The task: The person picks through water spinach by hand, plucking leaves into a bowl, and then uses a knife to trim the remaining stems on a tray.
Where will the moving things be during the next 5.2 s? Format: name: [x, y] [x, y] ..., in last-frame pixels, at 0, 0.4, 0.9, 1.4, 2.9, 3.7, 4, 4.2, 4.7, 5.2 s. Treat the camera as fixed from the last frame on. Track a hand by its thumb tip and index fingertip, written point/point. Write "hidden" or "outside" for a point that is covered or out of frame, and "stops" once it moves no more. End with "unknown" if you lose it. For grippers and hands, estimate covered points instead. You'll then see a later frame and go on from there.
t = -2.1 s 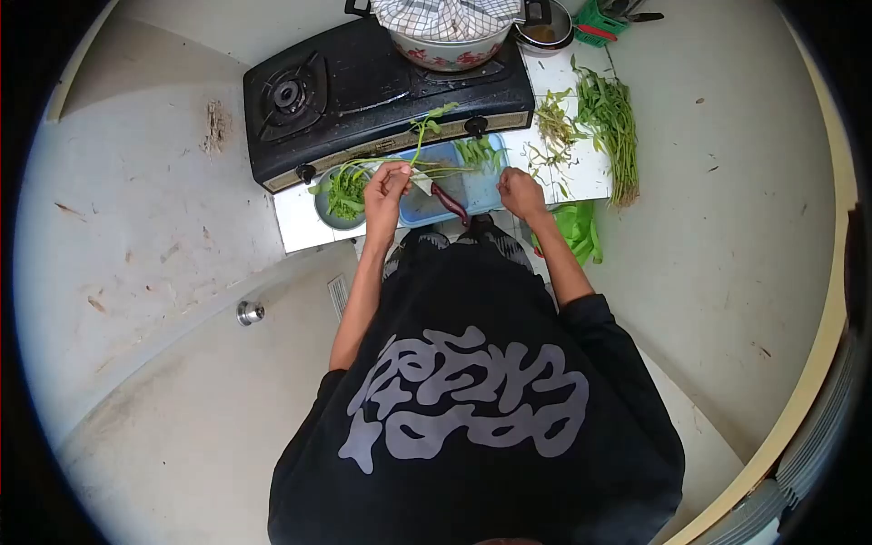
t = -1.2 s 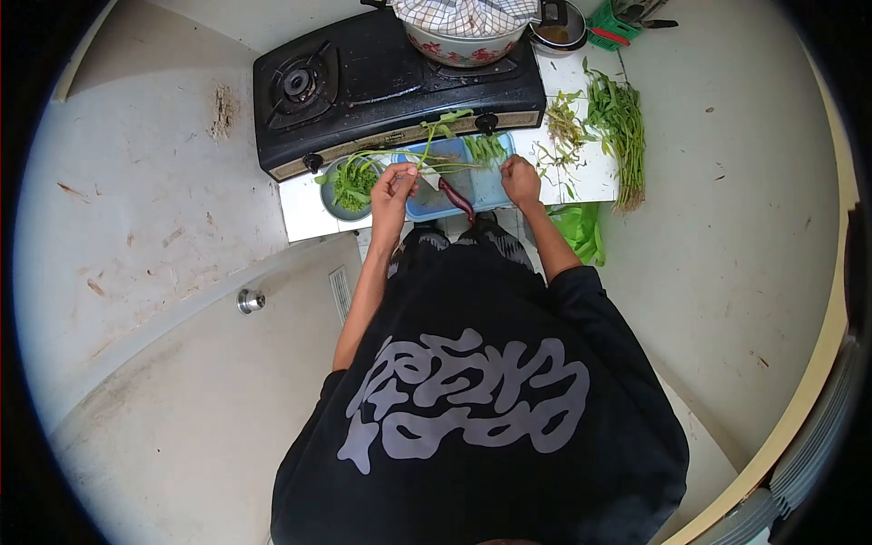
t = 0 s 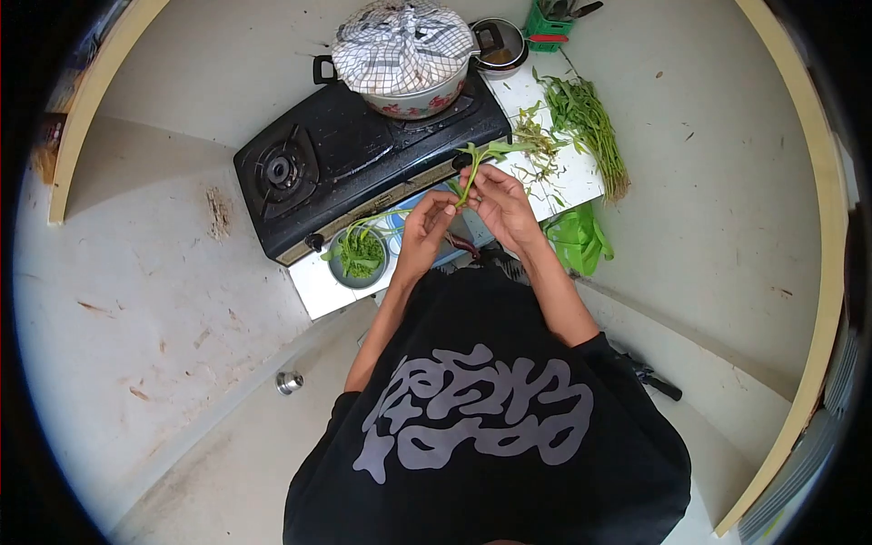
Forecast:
thin water spinach stalk: [463, 196] [461, 187] [464, 190] [472, 193] [394, 217] [464, 199] [466, 200] [469, 202] [480, 205] [445, 205]
left hand: [455, 209]/[458, 203] [461, 202]/[460, 196] [460, 201]/[463, 199] [468, 203]/[471, 202] [398, 228]/[399, 224] [462, 210]/[459, 205] [462, 212]/[459, 205] [465, 213]/[463, 206] [477, 214]/[474, 207] [445, 215]/[444, 211]
right hand: [478, 180]/[466, 172] [468, 186]/[465, 181] [465, 195]/[469, 190] [475, 196]/[477, 192] [493, 203]/[493, 199] [464, 184]/[467, 181] [470, 188]/[472, 187] [472, 189]/[474, 191] [490, 192]/[487, 195] [504, 200]/[506, 199]

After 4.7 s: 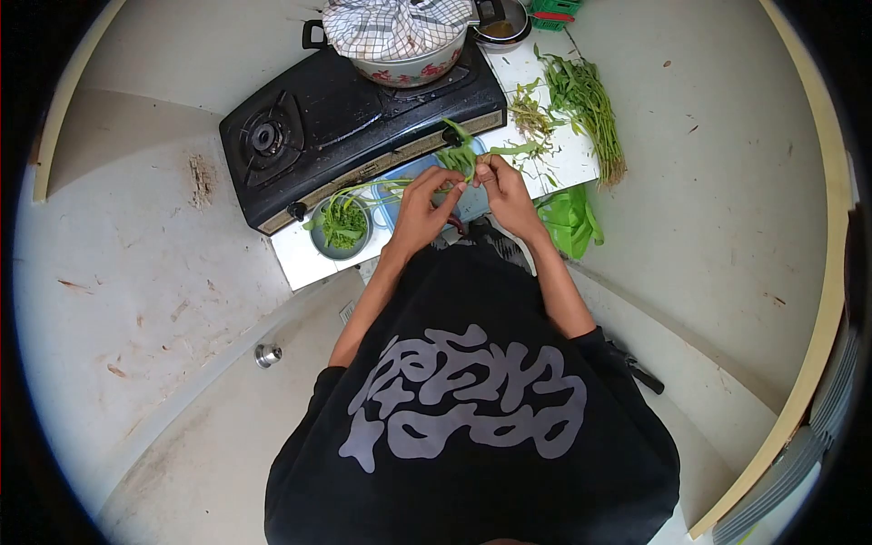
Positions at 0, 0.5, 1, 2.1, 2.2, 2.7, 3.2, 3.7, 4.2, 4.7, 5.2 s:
thin water spinach stalk: [467, 178] [431, 177] [418, 191] [456, 172] [459, 174] [458, 166] [459, 166] [467, 171] [441, 179] [411, 191] [404, 190]
left hand: [463, 187]/[461, 180] [430, 187]/[429, 182] [418, 202]/[417, 196] [450, 185]/[452, 175] [452, 185]/[454, 176] [459, 173]/[459, 171] [457, 172]/[459, 171] [465, 176]/[467, 174] [436, 177]/[438, 175] [403, 193]/[408, 186] [399, 195]/[402, 187]
right hand: [479, 165]/[476, 169] [495, 175]/[496, 174] [485, 171]/[484, 169] [469, 159]/[459, 158] [473, 157]/[464, 155] [464, 158]/[462, 153] [465, 164]/[463, 157] [470, 167]/[464, 171] [485, 167]/[482, 168] [480, 171]/[484, 168] [476, 174]/[477, 170]

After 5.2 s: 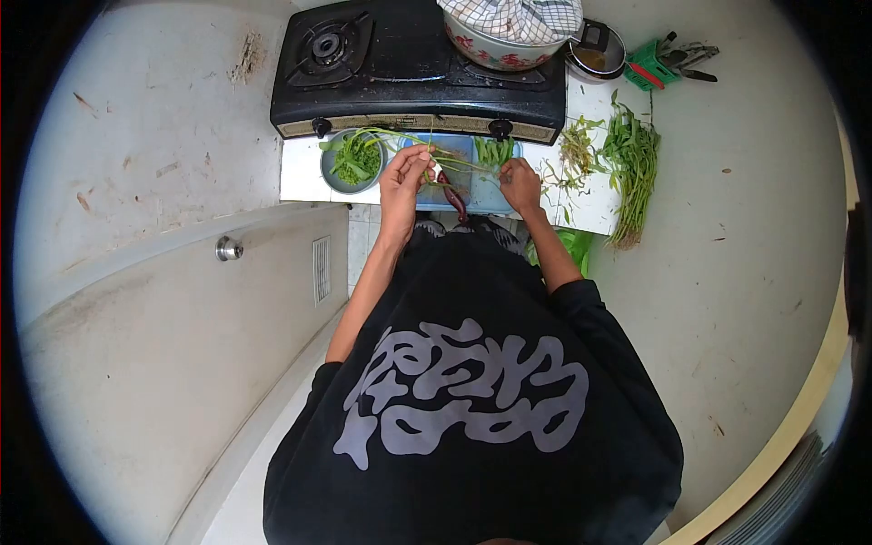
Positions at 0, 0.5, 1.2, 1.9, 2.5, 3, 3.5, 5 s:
thin water spinach stalk: [432, 154] [465, 150] [488, 162] [467, 139] [430, 127] [429, 131] [419, 154] hidden
leafy water spinach stalk with roots: [386, 132] [386, 132] [386, 132] [386, 132] [386, 132] [386, 132] hidden [327, 128]
left hand: [425, 156]/[431, 150] [458, 151]/[464, 150] [485, 164]/[489, 159] [468, 138]/[472, 135] [424, 123]/[430, 123] [426, 123]/[432, 121] [364, 119]/[368, 118] [354, 163]/[357, 162]
right hand: [503, 175]/[506, 172] [481, 161]/[478, 154] [497, 166]/[502, 162] [529, 187]/[531, 185] [522, 168]/[525, 167] [519, 173]/[520, 172] [468, 181]/[462, 176] [427, 147]/[428, 138]

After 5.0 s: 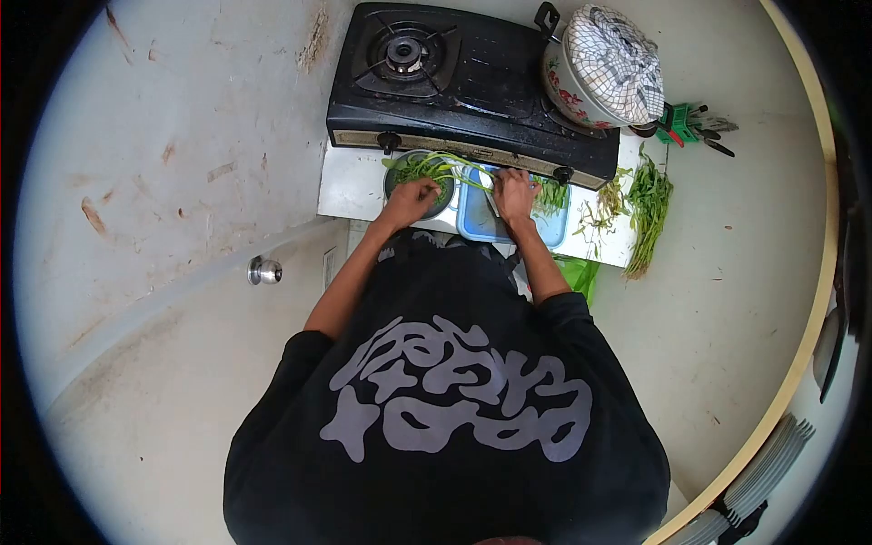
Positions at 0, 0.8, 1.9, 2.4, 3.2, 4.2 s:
leafy water spinach stalk with roots: [461, 163] [464, 153] [605, 203] [650, 248] [665, 266] [709, 270]
left hand: [437, 192]/[436, 189] [460, 175]/[464, 167] [518, 208]/[516, 207] [488, 220]/[490, 216] [555, 232]/[551, 224] [583, 221]/[581, 215]
right hand: [498, 182]/[498, 173] [495, 191]/[498, 183] [548, 241]/[550, 237] [572, 256]/[574, 252] [564, 248]/[568, 241] [590, 215]/[585, 213]

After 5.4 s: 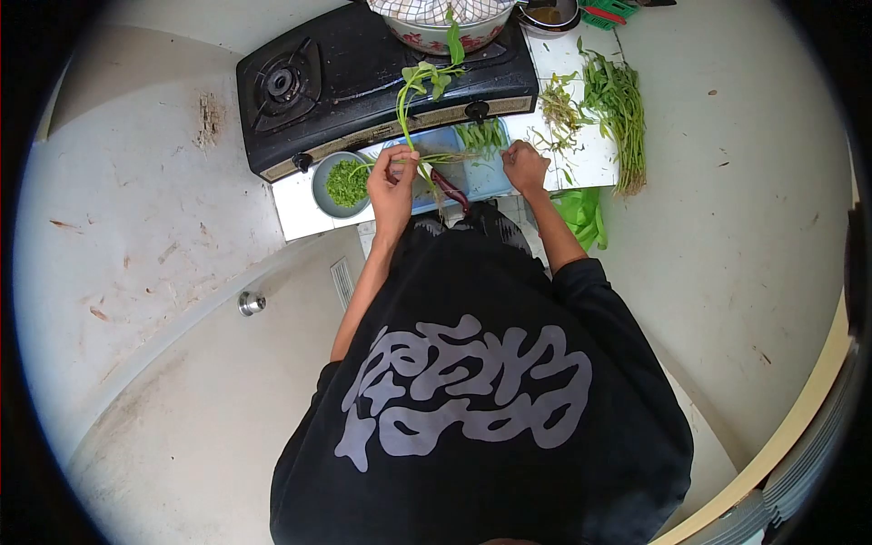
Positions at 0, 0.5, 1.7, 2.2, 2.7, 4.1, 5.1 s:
leafy water spinach stalk with roots: [409, 142] [437, 137] [477, 134] [466, 133] [438, 135] [430, 142] [425, 144]
left hand: [416, 156]/[413, 150] [440, 160]/[435, 152] [465, 165]/[459, 155] [459, 163]/[452, 154] [440, 155]/[433, 151] [431, 161]/[427, 150] [427, 162]/[424, 153]
right hand: [506, 154]/[511, 153] [489, 149]/[492, 147] [480, 138]/[487, 134] [486, 144]/[490, 139] [517, 159]/[517, 156] [507, 152]/[509, 150] [497, 147]/[497, 144]

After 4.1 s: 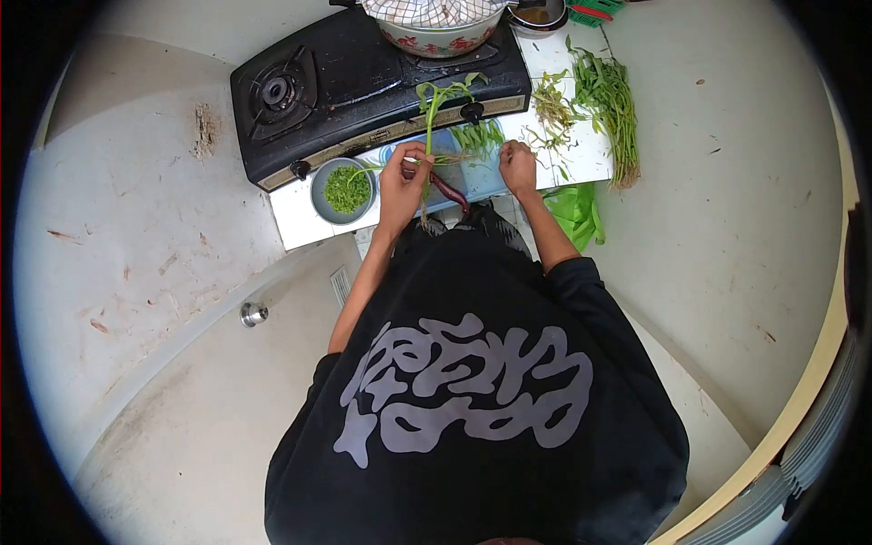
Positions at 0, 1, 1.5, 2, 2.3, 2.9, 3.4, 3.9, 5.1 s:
leafy water spinach stalk with roots: [429, 143] [425, 145] [427, 142] [446, 133] [451, 137] [450, 138] [409, 132] [389, 143] [474, 138]
left hand: [431, 161]/[427, 151] [428, 163]/[424, 154] [431, 161]/[426, 151] [447, 148]/[448, 140] [453, 152]/[455, 144] [450, 153]/[454, 146] [415, 150]/[414, 144] [398, 163]/[395, 155] [460, 167]/[457, 157]
right hand: [503, 151]/[505, 149] [493, 147]/[493, 143] [500, 145]/[501, 137] [448, 113]/[446, 103] [448, 122]/[454, 119] [461, 130]/[466, 128] [486, 170]/[497, 166] [484, 157]/[491, 155] [481, 122]/[486, 117]

